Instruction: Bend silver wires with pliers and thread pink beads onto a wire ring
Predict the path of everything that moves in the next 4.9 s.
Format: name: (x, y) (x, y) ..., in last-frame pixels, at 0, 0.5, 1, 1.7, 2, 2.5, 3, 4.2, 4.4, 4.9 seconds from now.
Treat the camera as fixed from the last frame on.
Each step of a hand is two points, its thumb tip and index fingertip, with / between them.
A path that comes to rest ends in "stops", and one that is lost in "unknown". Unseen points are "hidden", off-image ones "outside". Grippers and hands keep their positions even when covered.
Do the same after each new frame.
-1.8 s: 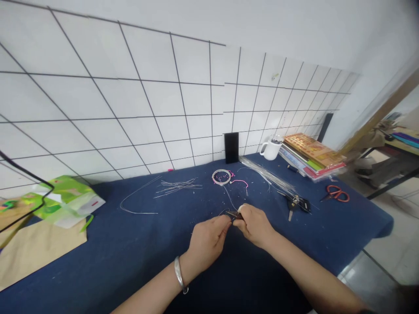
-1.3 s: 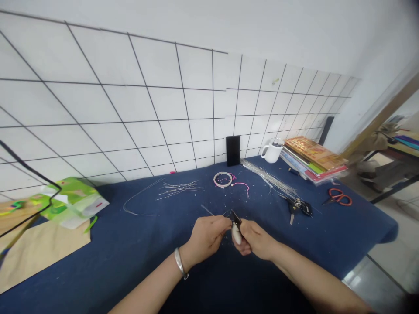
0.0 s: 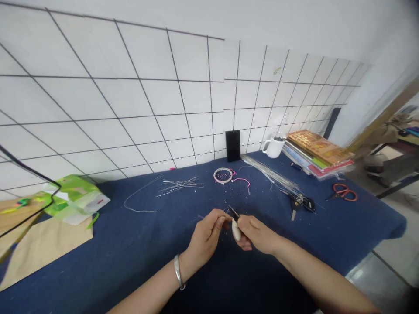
yellow-handled pliers: (237, 218) (245, 228) (253, 198) (246, 200) (239, 210) (239, 206) (243, 201) (238, 204) (238, 205) (235, 207)
thin silver wire strands: (227, 214) (230, 227) (193, 180) hidden hidden hidden hidden hidden hidden hidden
thin silver wire strands: (215, 218) (215, 218) (215, 218) (227, 200) (232, 192) (234, 202) (205, 209) (201, 219) (203, 219) (212, 210)
left hand: (223, 219)/(229, 221) (226, 233)/(230, 230) (194, 180)/(194, 181) (222, 208)/(223, 213) (224, 205)/(224, 209) (226, 215)/(229, 219) (222, 212)/(231, 217) (229, 213)/(236, 221) (229, 213)/(236, 221) (227, 211)/(230, 220)
right hand: (240, 218)/(240, 237) (251, 221)/(253, 256) (254, 204)/(248, 212) (246, 203)/(241, 211) (240, 211)/(234, 223) (243, 206)/(235, 220) (246, 200)/(239, 212) (238, 210)/(240, 218) (238, 210)/(241, 217) (236, 213)/(235, 219)

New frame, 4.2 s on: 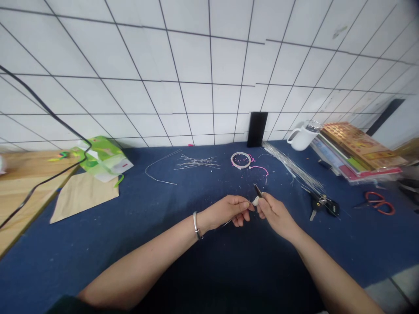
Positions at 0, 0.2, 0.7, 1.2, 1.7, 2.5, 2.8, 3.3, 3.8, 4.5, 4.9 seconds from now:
yellow-handled pliers: (260, 194) (260, 196) (256, 197) (263, 199) (262, 199) (261, 198) (261, 201) (262, 203) (263, 205) (255, 209) (256, 216)
thin silver wire strands: (242, 212) (243, 211) (248, 204) (253, 200) (250, 200) (255, 199) (258, 202) (262, 205) (263, 209) (247, 205) (202, 191)
left hand: (250, 202)/(255, 211) (250, 203)/(255, 211) (247, 200)/(249, 209) (249, 201)/(248, 210) (247, 200)/(247, 209) (246, 202)/(255, 201) (252, 206)/(252, 216) (250, 209)/(249, 219) (253, 212)/(253, 225) (245, 203)/(250, 212) (237, 210)/(241, 209)
right hand: (260, 201)/(261, 210) (259, 201)/(261, 208) (258, 204)/(254, 209) (271, 194)/(258, 207) (268, 194)/(258, 209) (265, 199)/(260, 216) (259, 205)/(266, 209) (260, 208)/(266, 210) (259, 212)/(268, 211) (259, 209)/(255, 229) (258, 208)/(259, 246)

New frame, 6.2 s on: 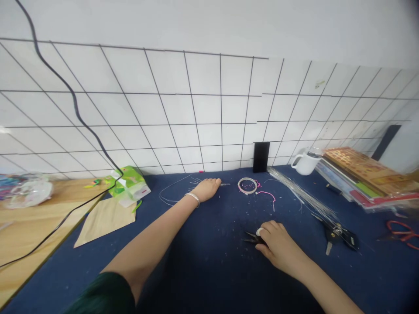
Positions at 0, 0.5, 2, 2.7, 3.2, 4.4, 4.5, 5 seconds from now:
bundle of short silver wires: (215, 184) (225, 193) (203, 231) (207, 236) (210, 239) (218, 230) (221, 227) (219, 224)
left hand: (218, 186)/(219, 187) (227, 180)/(233, 181) (200, 201)/(207, 203) (206, 202)/(212, 209) (211, 208)/(217, 219) (200, 204)/(222, 194) (215, 207)/(227, 198) (221, 212)/(224, 211)
right hand: (261, 244)/(261, 240) (264, 230)/(267, 236) (215, 241)/(217, 250) (213, 244)/(214, 256) (214, 241)/(215, 252) (218, 236)/(216, 246) (221, 234)/(218, 243) (224, 229)/(224, 238)

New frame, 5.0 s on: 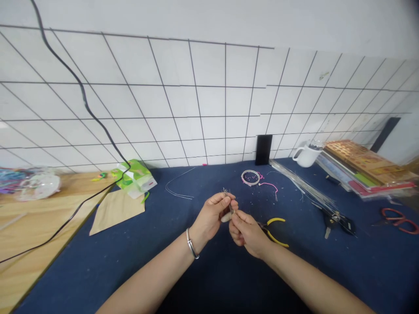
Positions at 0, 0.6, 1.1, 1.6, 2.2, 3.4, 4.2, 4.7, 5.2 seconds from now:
bundle of short silver wires: (231, 208) (230, 210) (226, 210) (234, 201) (223, 200) (227, 201) (228, 203) (226, 199) (224, 180)
left hand: (231, 199)/(233, 198) (228, 196)/(232, 198) (218, 191)/(225, 195) (228, 197)/(233, 191) (219, 191)/(221, 191) (223, 194)/(224, 196) (222, 194)/(225, 193) (220, 189)/(225, 190) (174, 180)/(174, 178)
right hand: (234, 214)/(234, 223) (231, 215)/(229, 225) (228, 215)/(230, 224) (235, 209)/(235, 217) (232, 213)/(234, 223) (236, 213)/(237, 218) (235, 214)/(235, 221) (236, 208)/(234, 214) (234, 187)/(232, 186)

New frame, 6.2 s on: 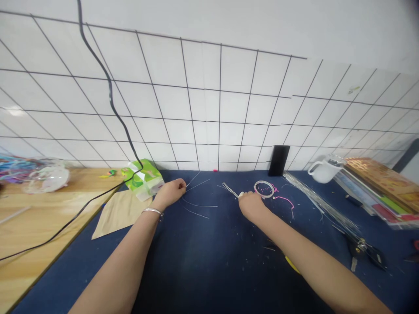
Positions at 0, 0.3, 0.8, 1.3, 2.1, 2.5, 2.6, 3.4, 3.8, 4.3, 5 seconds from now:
long curved silver wire: (182, 196) (180, 200) (230, 207) (252, 244) (249, 241) (251, 241) (251, 241) (255, 255) (255, 245) (256, 247) (250, 256)
left hand: (185, 189)/(187, 189) (193, 187)/(193, 188) (220, 191)/(223, 191) (245, 228)/(247, 234) (245, 225)/(247, 232) (247, 228)/(248, 237) (248, 229)/(248, 238) (262, 221)/(264, 224) (260, 217)/(262, 214) (260, 219)/(263, 219) (258, 213)/(256, 220)
right hand: (244, 202)/(244, 202) (246, 202)/(250, 202) (264, 241)/(266, 243) (277, 190)/(274, 189) (269, 188)/(266, 185) (274, 197)/(272, 191) (274, 198)/(272, 192) (268, 203)/(265, 198) (274, 204)/(271, 196) (271, 206)/(269, 200) (261, 218)/(258, 214)

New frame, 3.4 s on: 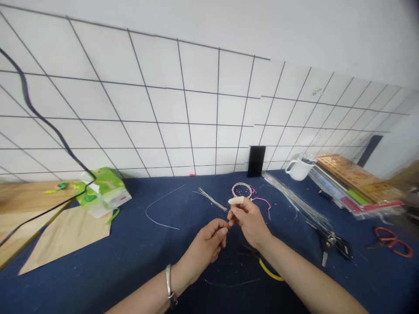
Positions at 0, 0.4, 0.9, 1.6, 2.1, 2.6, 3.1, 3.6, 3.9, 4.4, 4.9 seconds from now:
long curved silver wire: (206, 273) (204, 262) (206, 264) (198, 276) (197, 275) (197, 273) (196, 267) (196, 267) (196, 267) (202, 269) (202, 269)
left hand: (227, 229)/(232, 230) (225, 224)/(229, 220) (224, 226)/(229, 226) (221, 220)/(221, 228) (218, 220)/(217, 227) (219, 218)/(219, 227) (223, 226)/(222, 236) (222, 228)/(223, 234) (222, 227)/(223, 233) (222, 232)/(225, 237) (221, 232)/(225, 237)
right hand: (235, 208)/(233, 202) (239, 208)/(237, 200) (236, 211)/(234, 205) (227, 225)/(223, 221) (225, 223)/(222, 213) (226, 221)/(223, 210) (237, 215)/(234, 202) (238, 214)/(233, 204) (239, 217)/(232, 209) (240, 213)/(239, 202) (236, 222)/(238, 211)

